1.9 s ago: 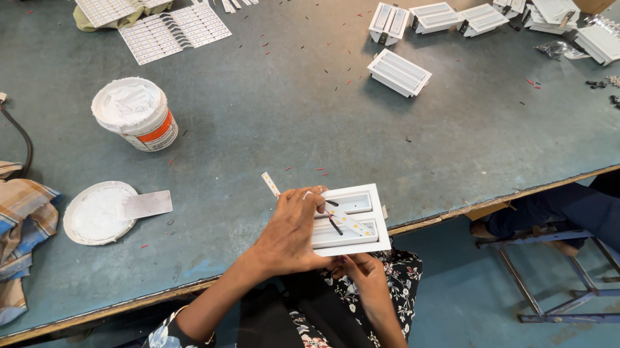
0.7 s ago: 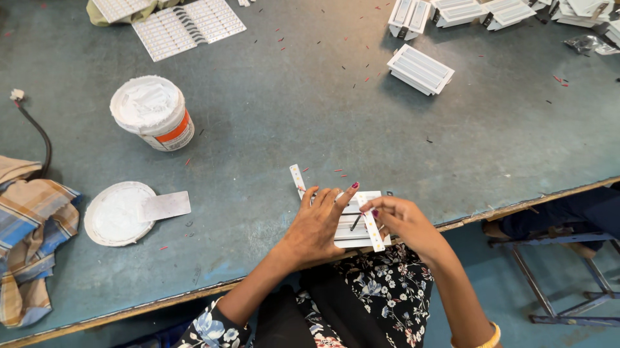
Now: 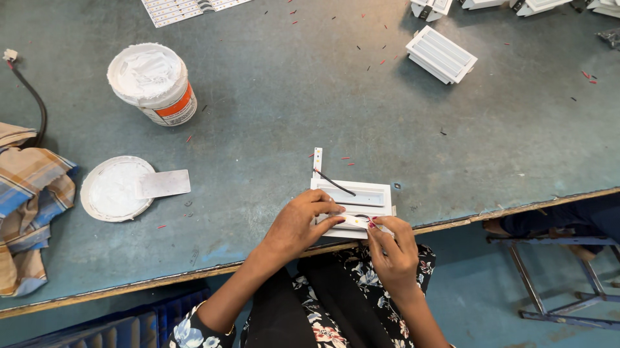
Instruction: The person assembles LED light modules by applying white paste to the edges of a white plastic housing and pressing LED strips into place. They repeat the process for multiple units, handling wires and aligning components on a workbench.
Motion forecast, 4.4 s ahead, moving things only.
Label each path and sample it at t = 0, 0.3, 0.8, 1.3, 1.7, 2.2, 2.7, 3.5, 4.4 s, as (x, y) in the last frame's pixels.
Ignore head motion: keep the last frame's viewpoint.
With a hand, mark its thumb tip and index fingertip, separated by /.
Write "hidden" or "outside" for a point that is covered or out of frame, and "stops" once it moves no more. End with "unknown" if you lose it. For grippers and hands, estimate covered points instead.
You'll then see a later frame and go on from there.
white wired LED strip: (351, 221) (349, 229) (350, 231) (352, 231) (346, 231) (357, 223) (367, 225) hidden (386, 198)
flat metal scraper: (165, 184) (165, 184) (165, 184) (165, 184) (165, 184) (165, 184) (165, 184) (159, 55) (157, 49)
left hand: (341, 222)/(342, 210) (339, 235)/(345, 219) (336, 238)/(339, 223) (331, 235)/(334, 221) (324, 232)/(327, 219) (332, 223)/(336, 213) (346, 210)/(358, 219) (366, 200)/(376, 205) (358, 204)/(368, 207)
right hand: (369, 230)/(372, 226) (372, 240)/(374, 231) (361, 215)/(352, 212) (368, 221)/(355, 217) (359, 220)/(357, 213) (360, 185)/(354, 177) (199, 182)/(193, 161) (182, 50)/(172, 43) (169, 50)/(163, 43)

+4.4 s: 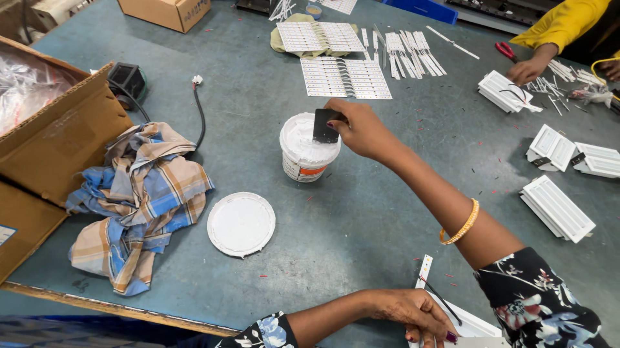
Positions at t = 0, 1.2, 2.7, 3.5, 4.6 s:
white wired LED strip: (480, 342) (459, 347) outside stops
flat metal scraper: (326, 126) (483, 246) outside outside outside
left hand: (445, 334)/(451, 341) (430, 339)/(441, 343) outside stops
right hand: (329, 126)/(325, 119) (502, 267)/(491, 243) outside outside outside

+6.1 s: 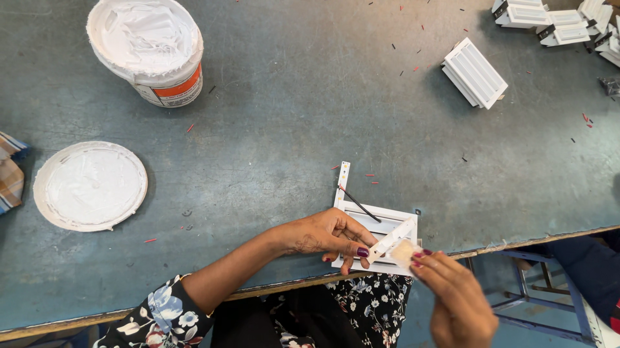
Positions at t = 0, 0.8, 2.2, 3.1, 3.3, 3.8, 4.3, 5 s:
white wired LED strip: (390, 241) (389, 241) (390, 240) (388, 241) (389, 241) (388, 240) (393, 233) (401, 225)
flat metal scraper: (405, 254) (383, 264) (394, 257) (407, 234) (410, 238) (400, 246) (410, 223) (173, 173)
left hand: (362, 253)/(378, 249) (365, 255)/(378, 253) (364, 253)/(378, 250) (363, 253)/(377, 248) (363, 252)/(378, 248) (363, 251)/(378, 248) (366, 241)/(381, 235) (377, 230)/(390, 229)
right hand: (440, 277)/(424, 261) (408, 290)/(396, 274) (431, 284)/(412, 264) (436, 256)/(423, 239) (439, 262)/(425, 244) (431, 269)/(416, 252) (446, 238)/(433, 215) (192, 163)/(195, 148)

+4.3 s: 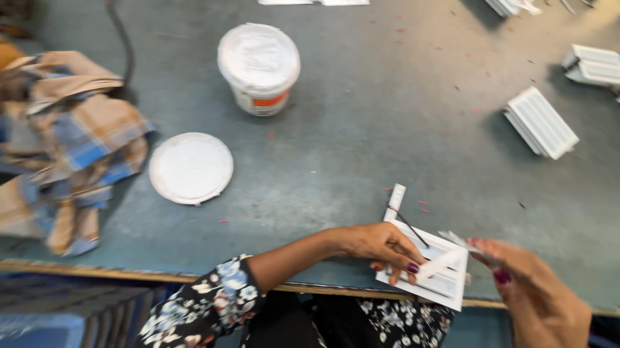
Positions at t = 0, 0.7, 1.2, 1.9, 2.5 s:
white wired LED strip: (439, 264) (446, 259) (433, 266) (407, 261) (411, 270)
flat metal scraper: (467, 246) (247, 171) (239, 179) stops
left hand: (410, 266)/(425, 265) (421, 260)/(433, 262) (407, 269)/(419, 268) (377, 272)/(389, 271) (377, 268)/(387, 258)
right hand: (500, 275)/(486, 249) (260, 167)/(263, 155) (378, 185)/(371, 179) (444, 240)/(437, 258) (451, 276)/(440, 272)

